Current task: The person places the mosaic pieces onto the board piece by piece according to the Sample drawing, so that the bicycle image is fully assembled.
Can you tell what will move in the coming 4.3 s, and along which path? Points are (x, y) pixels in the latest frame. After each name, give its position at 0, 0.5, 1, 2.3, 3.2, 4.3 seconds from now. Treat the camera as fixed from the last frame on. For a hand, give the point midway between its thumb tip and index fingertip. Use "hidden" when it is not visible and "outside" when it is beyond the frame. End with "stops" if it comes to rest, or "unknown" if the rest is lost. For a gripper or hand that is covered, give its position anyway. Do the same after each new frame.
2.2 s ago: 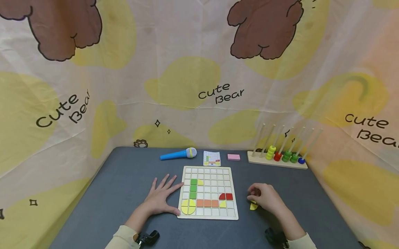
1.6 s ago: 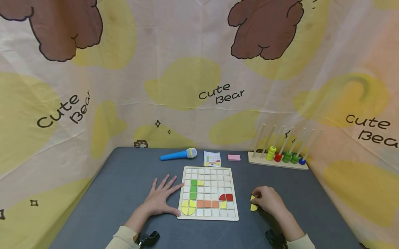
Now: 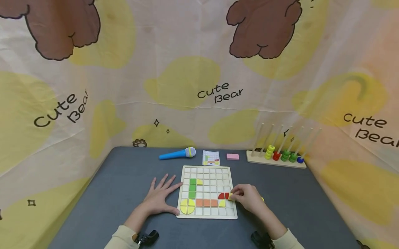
yellow quarter-circle mosaic piece: (262, 200) (262, 200) (262, 200) (262, 200) (261, 198) (245, 192)
right hand: (228, 197) (225, 203) (226, 204) (259, 202) (258, 199) (241, 195)

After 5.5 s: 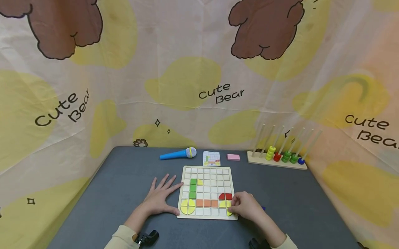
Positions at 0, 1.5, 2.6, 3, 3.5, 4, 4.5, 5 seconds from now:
yellow quarter-circle mosaic piece: hidden (253, 207) (248, 201) (238, 200) (228, 204) (223, 209) stops
right hand: (228, 210) (245, 202) (245, 204) (237, 202) (226, 206) (221, 210) (223, 209) (232, 203)

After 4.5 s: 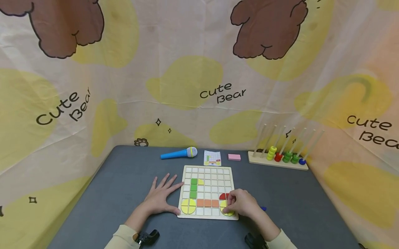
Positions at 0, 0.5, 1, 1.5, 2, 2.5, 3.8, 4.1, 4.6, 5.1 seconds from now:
dark blue mosaic piece: (264, 208) (263, 208) (263, 208) (263, 208) (260, 204) (260, 203) (219, 201) (210, 207) (207, 210) (207, 210)
right hand: (223, 209) (233, 203) (252, 203) (259, 212) (258, 207) (258, 204) (214, 204) (207, 211) (204, 212) (204, 213)

